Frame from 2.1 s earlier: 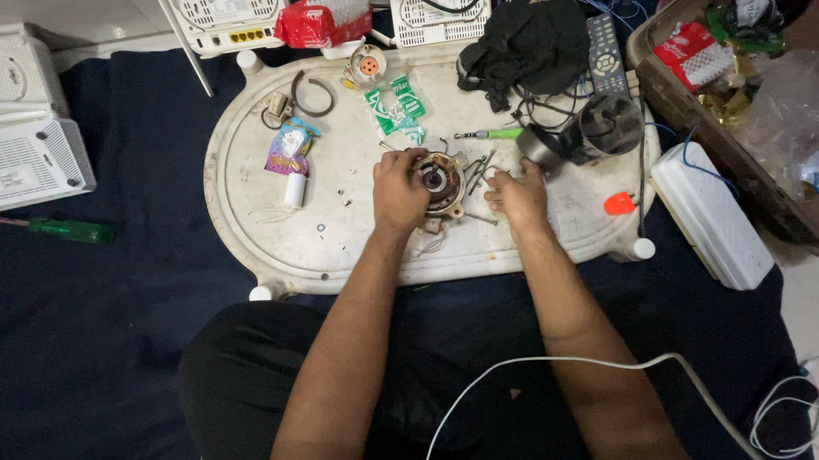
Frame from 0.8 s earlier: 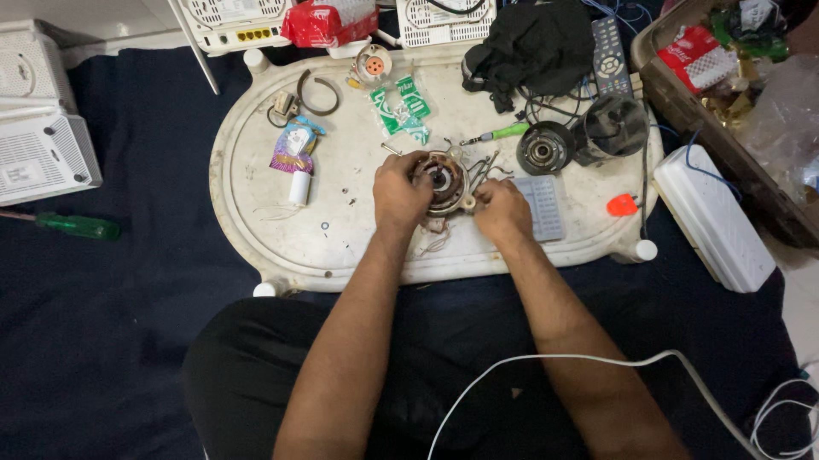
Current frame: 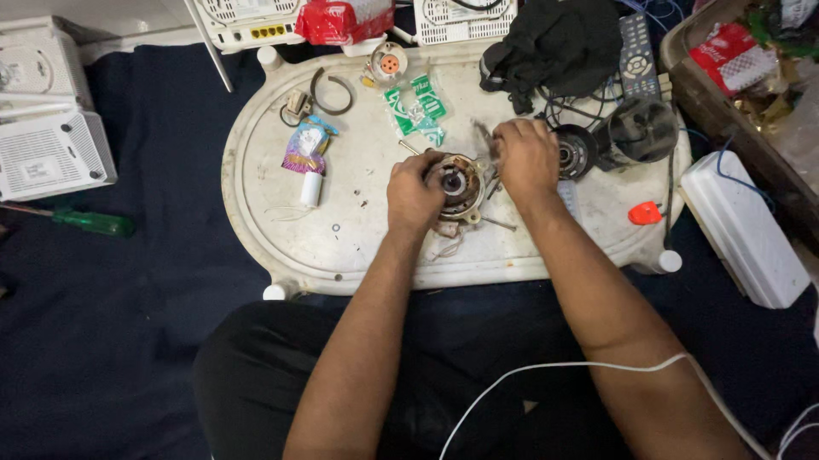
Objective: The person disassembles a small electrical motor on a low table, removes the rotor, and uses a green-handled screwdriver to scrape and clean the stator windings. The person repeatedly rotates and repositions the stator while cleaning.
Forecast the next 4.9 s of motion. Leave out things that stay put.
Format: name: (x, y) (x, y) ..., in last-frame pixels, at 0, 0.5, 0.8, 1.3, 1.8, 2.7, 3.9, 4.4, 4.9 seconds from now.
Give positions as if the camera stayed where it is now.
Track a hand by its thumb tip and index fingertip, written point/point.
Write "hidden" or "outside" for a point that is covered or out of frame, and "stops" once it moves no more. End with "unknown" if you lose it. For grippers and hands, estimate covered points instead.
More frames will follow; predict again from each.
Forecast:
electric motor stator with copper windings: (454, 187) (458, 184) (465, 184) (458, 188) (457, 190) (459, 193) (450, 203) stops
small light-green-handled screwdriver: (490, 143) (506, 179) (523, 190) (492, 190) (504, 193) (504, 192) (493, 204) (473, 211) (493, 195)
left hand: (438, 171)/(440, 155) (430, 184)/(435, 156) (417, 195)/(422, 168) (433, 191)/(428, 180) (437, 195)/(432, 171) (426, 184)/(429, 175) (441, 205)/(444, 169) (427, 204)/(444, 173) (426, 193)/(438, 167)
right hand: (501, 144)/(498, 134) (506, 186)/(509, 175) (519, 192)/(526, 182) (485, 195)/(491, 175) (478, 194)/(490, 180) (469, 199)/(490, 192) (455, 211)/(474, 207) (444, 214)/(461, 210) (462, 197)/(474, 184)

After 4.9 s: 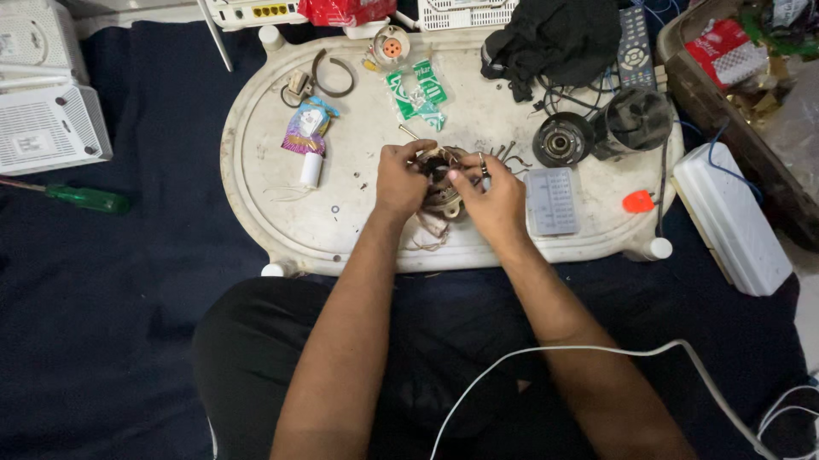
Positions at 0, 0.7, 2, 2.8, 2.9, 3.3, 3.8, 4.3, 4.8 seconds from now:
electric motor stator with copper windings: (442, 176) (457, 169) (460, 168) stops
left hand: (419, 172)/(431, 146) (436, 175)/(447, 153) (439, 169)/(446, 151) (450, 170)/(458, 160) (446, 167)/(456, 158) (441, 166)/(448, 149) (456, 174)/(456, 159) stops
right hand: (453, 175)/(466, 163) (474, 170)/(472, 149) (474, 177)/(472, 163) (474, 174)/(475, 166) (471, 173)/(473, 162) (461, 179)/(460, 162) (464, 166)/(468, 162) (467, 162)/(470, 158) (469, 159)/(471, 157)

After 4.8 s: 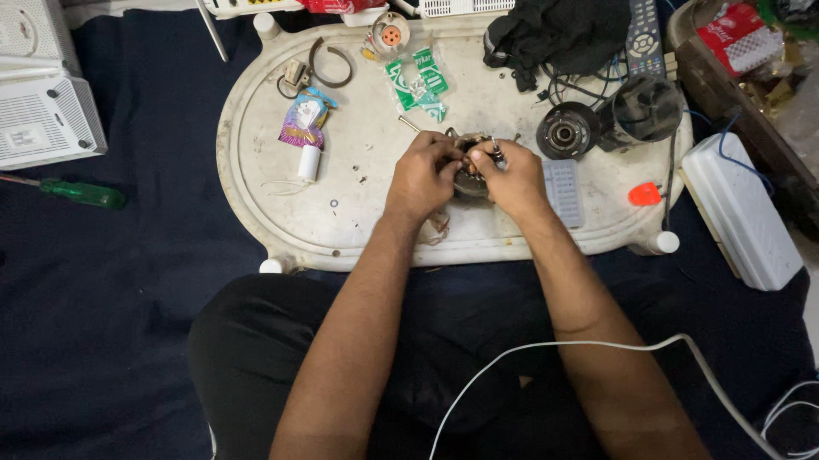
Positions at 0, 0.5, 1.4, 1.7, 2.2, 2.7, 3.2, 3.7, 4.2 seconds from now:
electric motor stator with copper windings: (468, 166) (467, 164) (470, 164) (470, 163) (468, 164) (461, 164) (458, 164) (459, 179) (453, 177)
small light-green-handled screwdriver: (496, 156) (499, 163) (504, 165) (506, 165) (500, 160) (506, 160) (503, 159) (516, 155) (501, 163)
left hand: (457, 165)/(459, 155) (457, 164)/(459, 153) (459, 160)/(462, 150) (462, 163)/(463, 149) (466, 176)/(461, 152) (455, 174)/(459, 154) (452, 181)/(459, 157) (441, 195)/(450, 185) (431, 171)/(423, 153)
right hand: (473, 154)/(475, 152) (469, 168)/(472, 153) (475, 176)/(477, 157) (480, 167)/(477, 157) (476, 160)/(476, 153) (478, 171)/(479, 144) (479, 167)/(474, 146) (496, 159)/(499, 139) (479, 166)/(483, 154)

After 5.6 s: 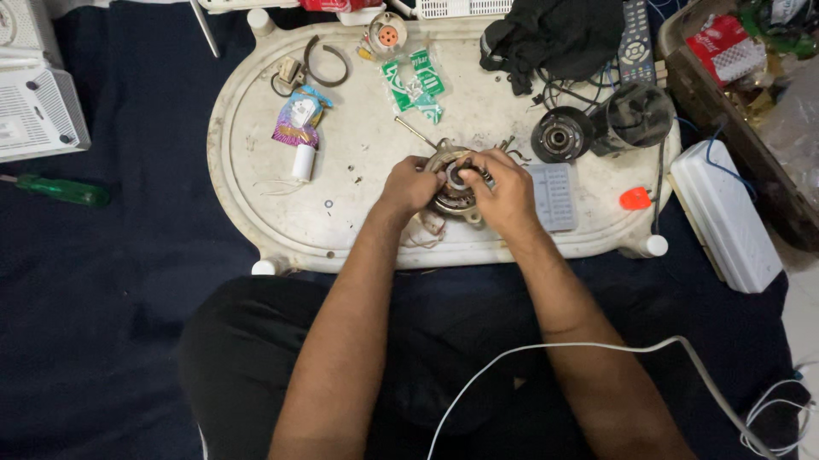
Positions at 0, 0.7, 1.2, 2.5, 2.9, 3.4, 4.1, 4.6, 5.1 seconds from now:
electric motor stator with copper windings: (456, 181) (458, 176) (459, 175) (441, 156) (446, 159) (445, 158) (445, 158) (448, 158) (452, 158)
small light-green-handled screwdriver: (486, 176) (495, 169) (496, 172) (503, 168) (495, 173) (500, 173) (522, 169) (506, 174) (493, 177)
left hand: (440, 177)/(427, 167) (466, 198)/(442, 147) (468, 198)/(440, 145) (453, 175)/(410, 134) (467, 180)/(418, 139) (464, 178)/(433, 144) (456, 171)/(425, 144) (462, 177)/(421, 142) (467, 181)/(429, 136)
right hand: (464, 174)/(465, 161) (467, 164)/(470, 148) (470, 161)/(474, 151) (472, 172)/(473, 150) (470, 174)/(472, 159) (480, 172)/(479, 155) (499, 166)/(504, 148) (479, 179)/(482, 157) (471, 177)/(479, 160)

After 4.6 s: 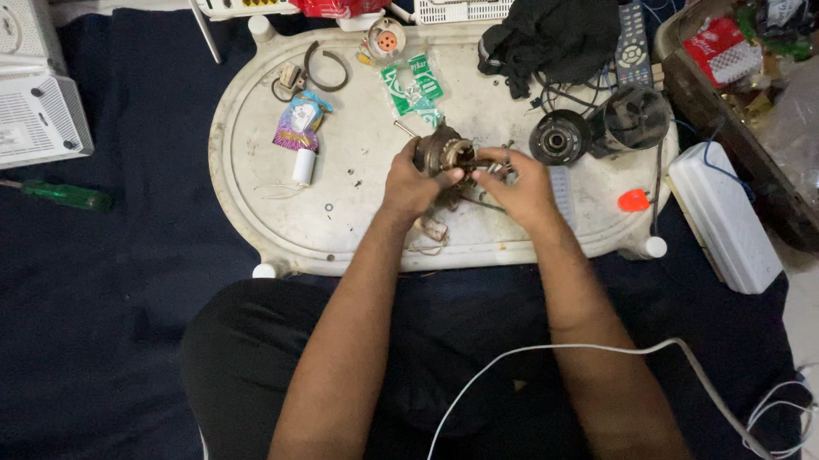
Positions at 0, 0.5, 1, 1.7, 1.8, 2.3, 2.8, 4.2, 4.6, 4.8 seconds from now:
small light-green-handled screwdriver: (504, 172) (491, 176) (491, 180) (501, 175) (501, 174) (539, 160) (524, 161) (494, 172) stops
left hand: (461, 176)/(420, 142) (466, 180)/(428, 135) (466, 180)/(431, 151) (457, 168)/(420, 153) (456, 167)/(419, 152) (450, 161)/(418, 155) (440, 157)/(413, 146) (445, 160)/(419, 142) (445, 164)/(418, 145) (436, 155)/(414, 146)
right hand: (478, 178)/(481, 156) (470, 176)/(477, 160) (470, 178)/(478, 164) (475, 166)/(489, 165) (477, 171)/(489, 164) (508, 160)/(514, 147) (501, 161)/(508, 145) (464, 167)/(471, 156) (462, 172)/(470, 160) (462, 175)/(476, 135)

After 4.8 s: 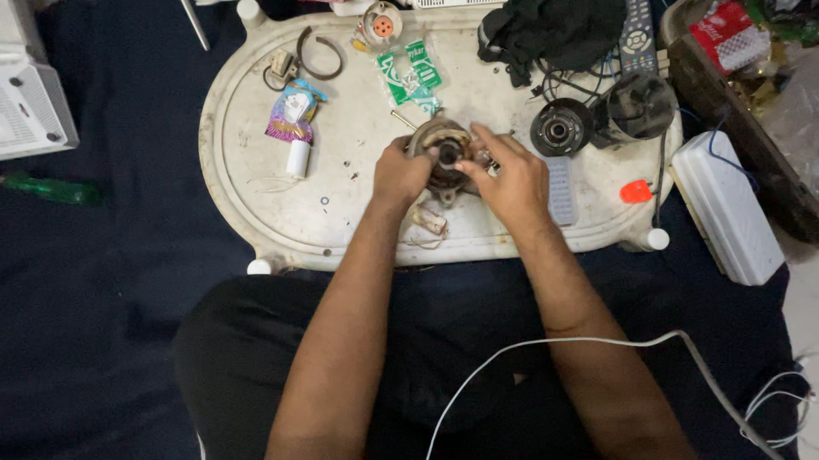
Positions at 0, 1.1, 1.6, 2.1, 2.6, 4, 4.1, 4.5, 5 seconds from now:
electric motor stator with copper windings: (444, 155) (445, 158) (447, 159) (448, 161) (448, 163) (458, 158) (461, 154) (467, 148) (464, 144)
small light-green-handled screwdriver: (493, 167) (488, 166) (481, 168) (487, 167) (477, 174) (513, 159) (518, 152) (528, 172) (515, 183)
left hand: (434, 150)/(411, 140) (432, 159)/(427, 132) (440, 161)/(436, 129) (436, 154)/(418, 141) (436, 156)/(424, 138) (429, 127)/(434, 141) (425, 125)/(434, 137) (426, 126)/(455, 131) (470, 151)/(453, 116)
right hand: (460, 169)/(474, 129) (456, 163)/(462, 139) (456, 160)/(461, 147) (461, 157)/(466, 143) (463, 163)/(458, 152) (489, 140)/(490, 133) (496, 136)/(494, 131) (531, 120)/(520, 118) (521, 126)/(508, 119)

